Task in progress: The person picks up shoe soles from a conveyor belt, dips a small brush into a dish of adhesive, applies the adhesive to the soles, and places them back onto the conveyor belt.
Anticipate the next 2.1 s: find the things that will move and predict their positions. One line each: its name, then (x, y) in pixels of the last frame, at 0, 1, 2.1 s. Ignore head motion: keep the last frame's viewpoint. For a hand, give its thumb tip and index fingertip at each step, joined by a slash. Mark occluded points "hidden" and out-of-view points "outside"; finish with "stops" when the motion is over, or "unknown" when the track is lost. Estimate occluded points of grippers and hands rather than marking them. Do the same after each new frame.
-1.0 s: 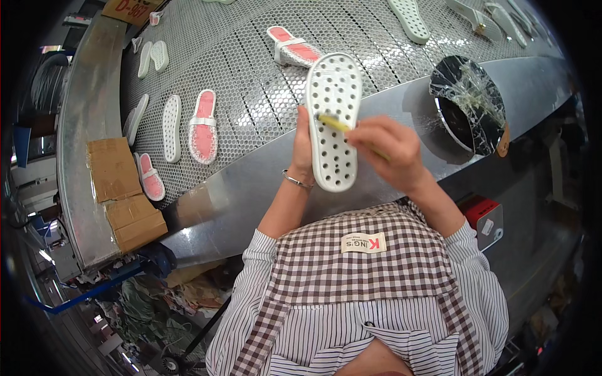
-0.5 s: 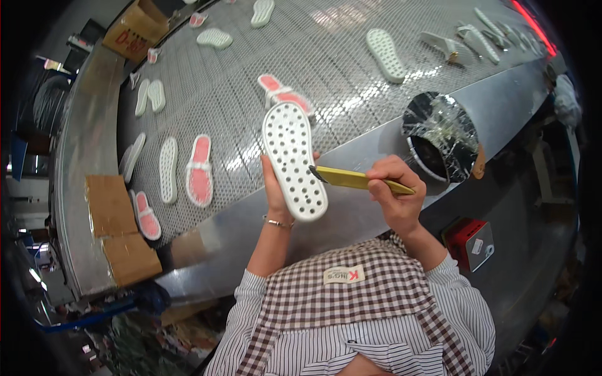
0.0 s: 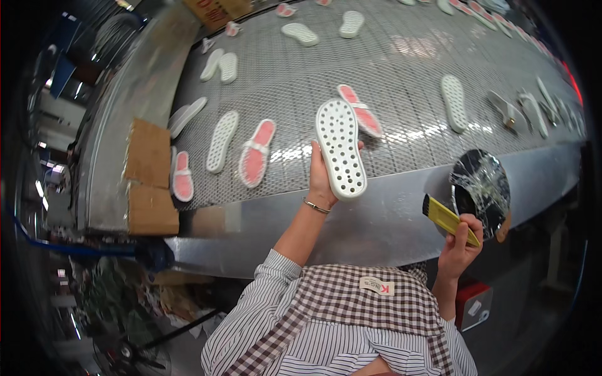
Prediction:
white perforated shoe sole: (340, 149) (349, 132) (372, 106)
small yellow-handled brush: (451, 221) (426, 215) (443, 224)
left hand: (314, 140)/(348, 132) (228, 136)/(224, 130) (349, 143)/(305, 114)
right hand: (463, 223)/(462, 220) (436, 212)/(435, 209) (453, 224)/(452, 221)

